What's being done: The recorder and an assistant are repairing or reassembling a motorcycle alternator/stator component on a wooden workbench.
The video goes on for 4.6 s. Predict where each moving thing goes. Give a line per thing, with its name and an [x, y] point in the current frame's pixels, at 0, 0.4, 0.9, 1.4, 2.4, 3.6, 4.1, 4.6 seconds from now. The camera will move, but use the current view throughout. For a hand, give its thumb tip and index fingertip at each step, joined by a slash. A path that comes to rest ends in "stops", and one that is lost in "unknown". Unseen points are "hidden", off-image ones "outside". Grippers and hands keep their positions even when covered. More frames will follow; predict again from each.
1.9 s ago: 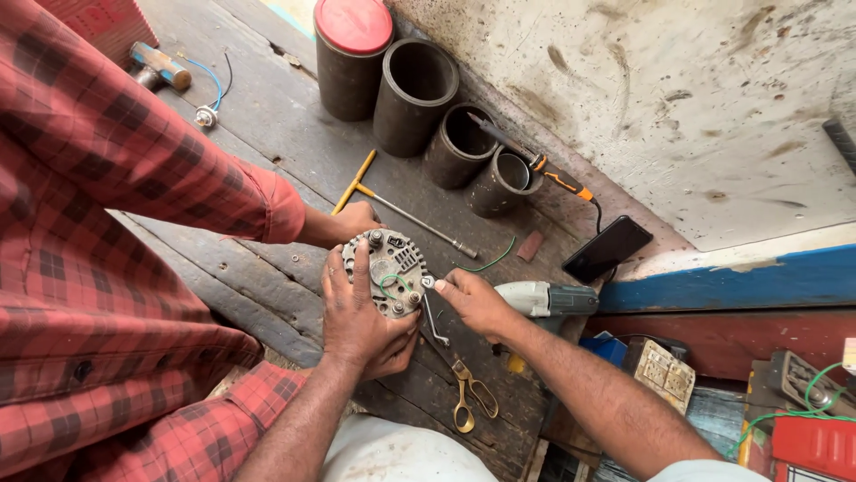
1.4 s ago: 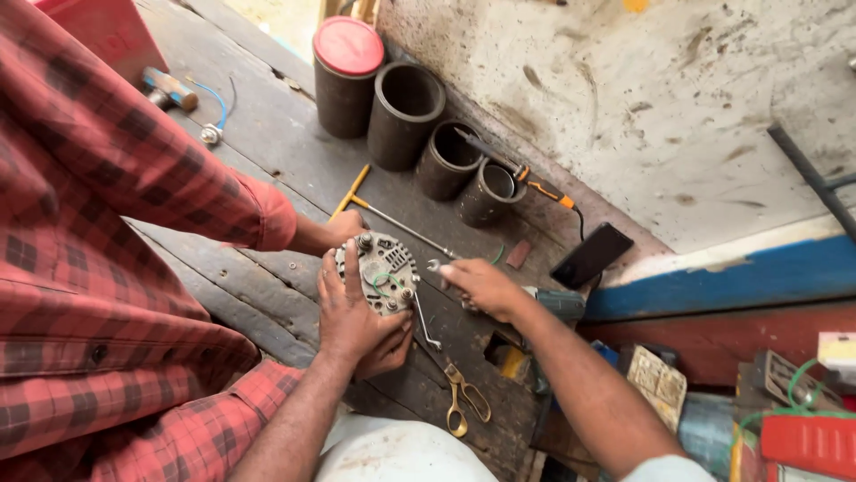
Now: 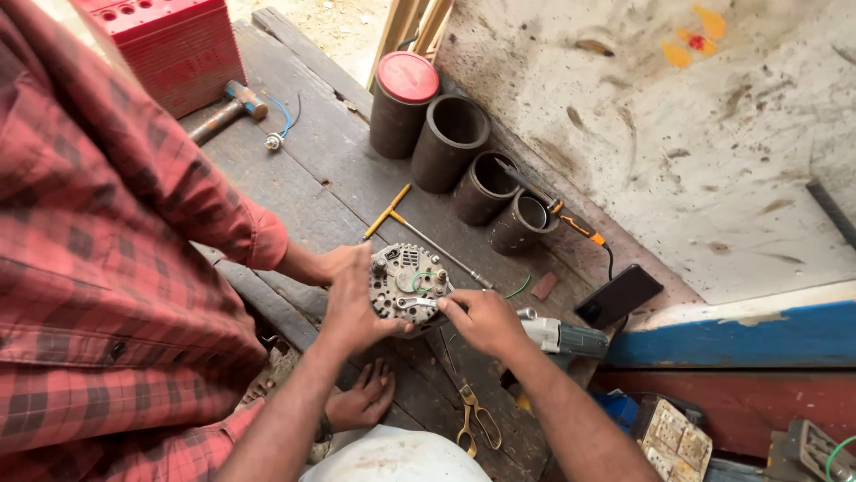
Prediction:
short open-end spanner: hidden hidden hidden hidden [462, 292] [447, 266] [479, 292] [461, 380]
long offset ring spanner: [465, 308] [457, 282] [454, 291] [460, 285] [443, 395] [390, 383] stops
left hand: [407, 319]/[355, 240] [407, 333]/[377, 243] [409, 322]/[374, 245] [413, 313]/[372, 249] [379, 379]/[386, 362] [363, 104]/[382, 101] [418, 126]/[420, 118] [312, 273]/[315, 264]
right hand: [441, 302]/[445, 302] [429, 286]/[439, 284] [431, 295]/[442, 295] [432, 295]/[453, 292] [451, 427]/[446, 399] [444, 281]/[454, 269] [473, 274]/[467, 278] [462, 392]/[472, 394]

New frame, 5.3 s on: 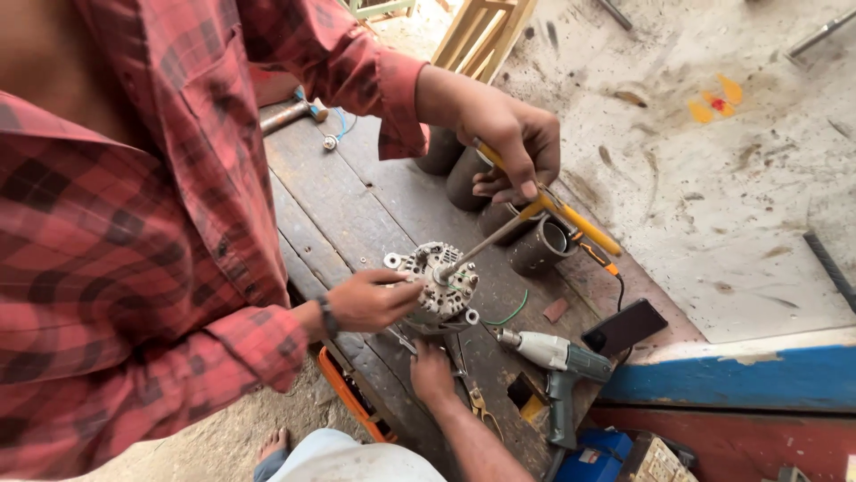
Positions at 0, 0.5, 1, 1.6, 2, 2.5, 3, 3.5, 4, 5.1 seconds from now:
round metal alternator: [436, 285] [436, 285] [428, 302] [433, 300] [438, 288] [411, 294] [420, 290] [419, 289] [423, 285] [431, 280]
left hand: [400, 275]/[419, 269] [454, 268]/[444, 268] [419, 297]/[428, 295] [446, 279]/[440, 277] [429, 257]/[431, 253] [372, 279]/[383, 275] [329, 289]/[332, 286] [343, 324]/[339, 312] [356, 380]/[353, 369] [354, 344]/[374, 349]
right hand: [412, 358]/[417, 340] [503, 282]/[506, 270] [450, 260]/[450, 247] [415, 267]/[428, 247] [426, 256]/[424, 242] [402, 260]/[409, 248] [411, 262]/[407, 247] [411, 254]/[419, 244] [410, 254]/[407, 238] [393, 321]/[395, 308]

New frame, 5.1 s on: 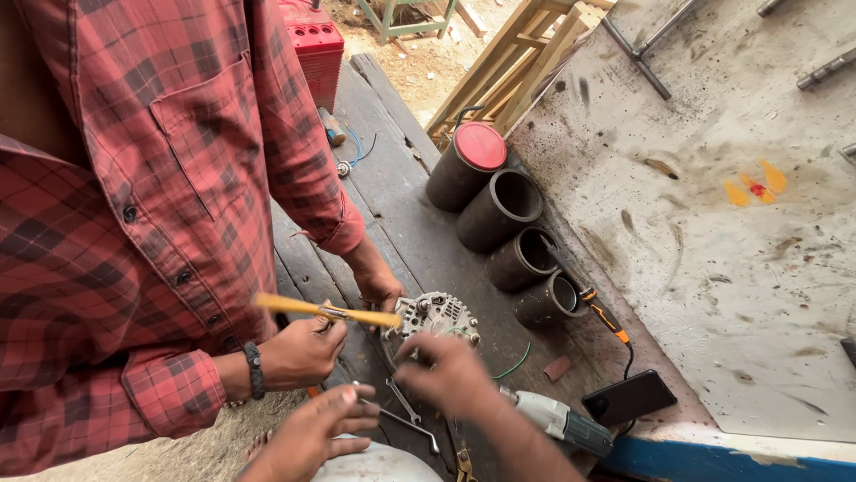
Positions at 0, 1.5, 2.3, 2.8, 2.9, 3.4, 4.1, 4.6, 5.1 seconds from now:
yellow T-handle socket wrench: [328, 315] [532, 257] [523, 249] [520, 243] [523, 243] [527, 249] [507, 256] [601, 292] [548, 432]
left hand: [350, 391]/[369, 397] [502, 281]/[481, 279] [491, 282]/[469, 277] [486, 278]/[463, 274] [479, 278]/[468, 273] [444, 297]/[442, 274] [425, 300]/[415, 288] [441, 284]/[436, 269] [441, 350]/[453, 339]
right hand: [397, 376]/[401, 361] [553, 251]/[553, 224] [530, 242]/[533, 214] [558, 234]/[526, 200] [547, 242]/[527, 204] [542, 237]/[559, 203] [523, 221]/[542, 217] [679, 307]/[678, 273] outside/[544, 478]

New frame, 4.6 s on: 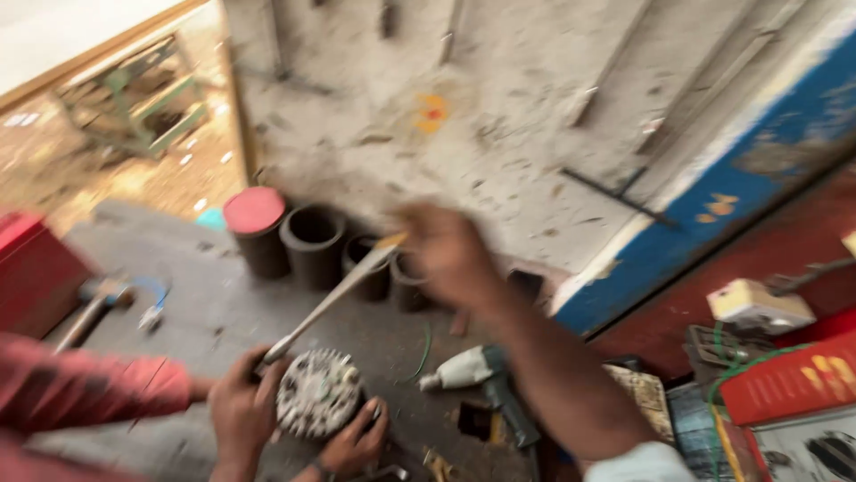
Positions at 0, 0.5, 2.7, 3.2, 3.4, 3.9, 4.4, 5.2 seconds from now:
round metal alternator: [317, 392] [317, 392] [317, 392] [317, 392] [317, 392] [317, 392] [317, 392] [349, 388]
yellow T-handle socket wrench: [341, 291] [433, 407] [315, 334] stops
yellow T-handle socket wrench: [615, 56] [615, 56] [615, 56] outside outside [380, 300] [266, 363] [201, 399]
left hand: [277, 363]/[266, 354] [320, 414]/[330, 392] unknown
right hand: [417, 240]/[396, 218] [516, 408]/[496, 406] [574, 123]/[574, 130] [579, 51]/[589, 63] [616, 53]/[618, 56] [472, 178]/[420, 185] [327, 248]/[274, 240] [275, 338]/[220, 294]

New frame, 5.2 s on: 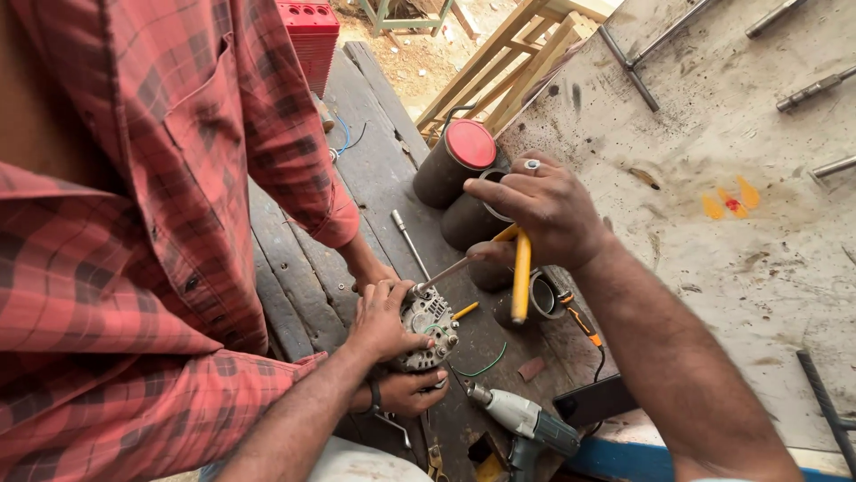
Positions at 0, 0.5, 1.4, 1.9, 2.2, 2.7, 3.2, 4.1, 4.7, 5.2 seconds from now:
yellow T-handle socket wrench: [471, 258] [472, 231] [478, 219] [592, 224] [533, 299] [458, 294] [429, 266] stops
left hand: [432, 346]/[412, 282] [433, 339]/[413, 282] [435, 335]/[414, 276] [412, 302]/[394, 268] [378, 280]/[377, 272] [408, 268]/[415, 264] [429, 298]/[425, 286] [403, 323]/[396, 285] [403, 329]/[393, 297] [403, 330]/[391, 298]
right hand: [467, 251]/[471, 181] [463, 222]/[477, 191] [462, 201]/[491, 189] [625, 188]/[649, 205] [574, 315]/[558, 338] [479, 318]/[472, 328] [489, 346]/[485, 340] [417, 295]/[423, 287] [413, 294]/[426, 284] [432, 312]/[441, 290]

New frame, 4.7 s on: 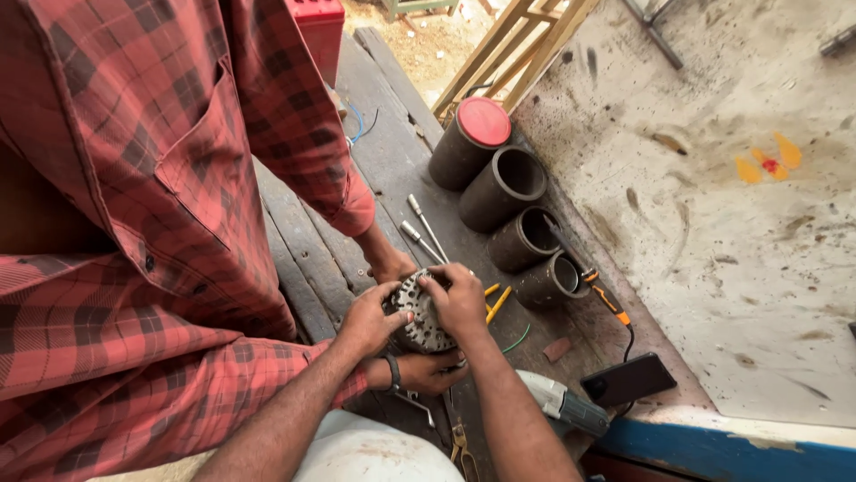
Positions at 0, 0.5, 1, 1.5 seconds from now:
right hand: [417, 282]/[431, 272] [437, 300]/[446, 277] [416, 285]/[427, 271] [408, 282]/[433, 276]

